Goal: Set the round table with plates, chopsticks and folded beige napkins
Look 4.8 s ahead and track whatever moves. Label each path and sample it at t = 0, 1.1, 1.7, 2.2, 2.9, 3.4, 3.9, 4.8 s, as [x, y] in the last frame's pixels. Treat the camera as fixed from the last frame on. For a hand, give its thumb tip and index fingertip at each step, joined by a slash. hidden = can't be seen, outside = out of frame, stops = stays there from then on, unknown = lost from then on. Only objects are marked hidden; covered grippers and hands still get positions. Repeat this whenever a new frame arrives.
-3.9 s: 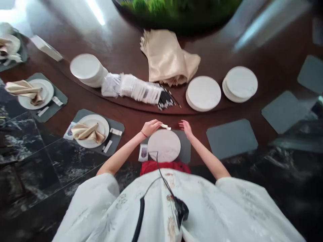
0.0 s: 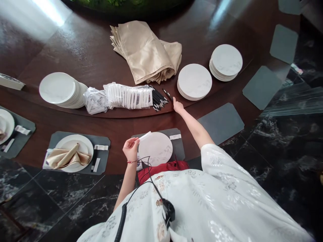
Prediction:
slim white packet: [144, 136] [153, 152] [146, 157] [151, 157] [155, 159] [165, 161] [170, 159] [161, 165]
pair of black chopsticks: [169, 95] [182, 149] [171, 154] [169, 153] [168, 155] [162, 163] stops
left hand: [139, 140]/[135, 139] [148, 159]/[143, 155] [141, 166]/[136, 162] [146, 164]/[141, 159] [150, 166]/[145, 160] [161, 163]/[160, 160] [157, 166]/[156, 164] [108, 120]/[107, 120]
right hand: [174, 104]/[173, 100] [178, 148]/[178, 150] [170, 148]/[172, 150] [170, 158]/[171, 149] [168, 159]/[170, 150] [167, 166]/[165, 161] [169, 160]/[169, 160] [176, 125]/[174, 127]

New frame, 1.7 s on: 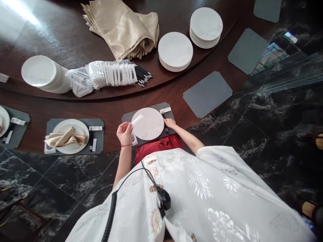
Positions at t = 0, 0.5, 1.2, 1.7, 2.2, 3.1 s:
slim white packet: [137, 120] [141, 119] [145, 121] [156, 124] [164, 130] [156, 136]
pair of black chopsticks: [166, 126] [164, 125] [163, 128] [157, 133] stops
left hand: [131, 124]/[127, 124] [136, 122]/[132, 121] [140, 123]/[136, 121] [153, 126]/[152, 124] [150, 132]/[150, 131] [99, 91]/[98, 91]
right hand: [164, 119]/[166, 123] [164, 129]/[165, 121] [163, 130]/[164, 123] [157, 125]/[155, 123] [163, 130]/[163, 130] [168, 97]/[166, 100]

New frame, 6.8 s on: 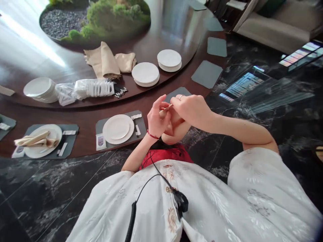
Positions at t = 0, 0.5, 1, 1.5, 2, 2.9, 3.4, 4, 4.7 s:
beige cloth napkin: [174, 126] [250, 100] [229, 80] [220, 49] [196, 47] [213, 47] [184, 97] [181, 102] [178, 105]
left hand: [173, 111]/[169, 98] [183, 94]/[183, 91] [216, 79]/[209, 80] [204, 58]/[203, 62] [181, 49]/[179, 52] [180, 58]/[180, 61] [171, 117]/[172, 118] [170, 119]/[168, 119] [164, 116]/[164, 116]
right hand: [175, 105]/[175, 105] [263, 96]/[257, 97] [223, 84]/[216, 83] [203, 62]/[205, 68] [196, 64]/[199, 68] [219, 65]/[215, 67] [193, 116]/[192, 120] [187, 119]/[187, 120] [183, 115]/[182, 117]

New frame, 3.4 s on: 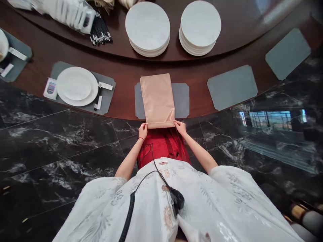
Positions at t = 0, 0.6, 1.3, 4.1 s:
beige cloth napkin: [158, 101] [156, 106] [151, 111] [170, 128]
left hand: [147, 124]/[148, 124] [146, 126]/[144, 126] [138, 123]/[138, 123] [165, 127]/[157, 123]
right hand: [175, 122]/[174, 125] [167, 125]/[168, 125] [162, 120]/[162, 122] [163, 122]/[162, 124]

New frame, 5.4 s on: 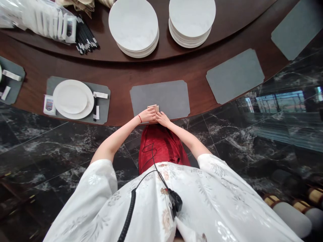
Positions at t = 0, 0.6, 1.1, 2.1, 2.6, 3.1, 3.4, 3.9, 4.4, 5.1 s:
beige cloth napkin: [153, 112] [156, 110] [158, 113] [120, 114] [48, 123] [56, 117] [52, 117] [48, 117] [21, 98] [21, 98]
dark wooden turntable: [154, 17] [154, 17] [154, 17] [154, 17] [154, 17] [154, 17] [154, 17] [154, 17] outside outside
left hand: [153, 110]/[153, 110] [158, 110]/[156, 112] [159, 109]/[162, 108] [126, 122]/[121, 118] [71, 125]/[71, 123] [70, 120]/[68, 117] [71, 120]/[65, 118] [68, 120]/[63, 119] [66, 131]/[60, 130] [84, 62]/[80, 57]
right hand: [156, 119]/[152, 118] [158, 119]/[154, 119] [166, 122]/[163, 122] [134, 114]/[132, 111] [70, 119]/[73, 117] [76, 109]/[75, 107] [65, 115]/[66, 116] [66, 118]/[68, 119] [80, 68]/[81, 68] [149, 33]/[148, 44]

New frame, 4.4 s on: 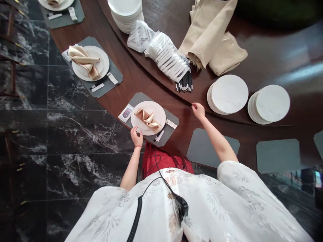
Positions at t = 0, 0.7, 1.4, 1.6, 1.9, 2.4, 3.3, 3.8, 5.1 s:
large white marbled plate: [230, 93] [230, 93] [218, 112] [211, 126] [197, 146] [198, 147] [205, 147] stops
white wet wipe packet: hidden hidden hidden hidden [206, 85] [206, 85] [206, 85] [202, 81] [181, 150]
dark wooden turntable: [237, 44] [310, 61] outside [311, 102] stops
left hand: [141, 131]/[138, 126] [203, 111]/[203, 106] [208, 117]/[202, 114] [201, 134]/[194, 128] [187, 155]/[181, 146] [182, 153]/[179, 153] [188, 122]/[186, 121] [193, 92]/[191, 90] [181, 153]/[174, 147]
right hand: [192, 106]/[191, 105] [249, 123]/[238, 123] [251, 139]/[242, 137] [253, 139]/[242, 137] [216, 149]/[211, 149] [211, 155]/[210, 149] [235, 134]/[230, 131] [242, 128]/[234, 125] [222, 145]/[221, 145]

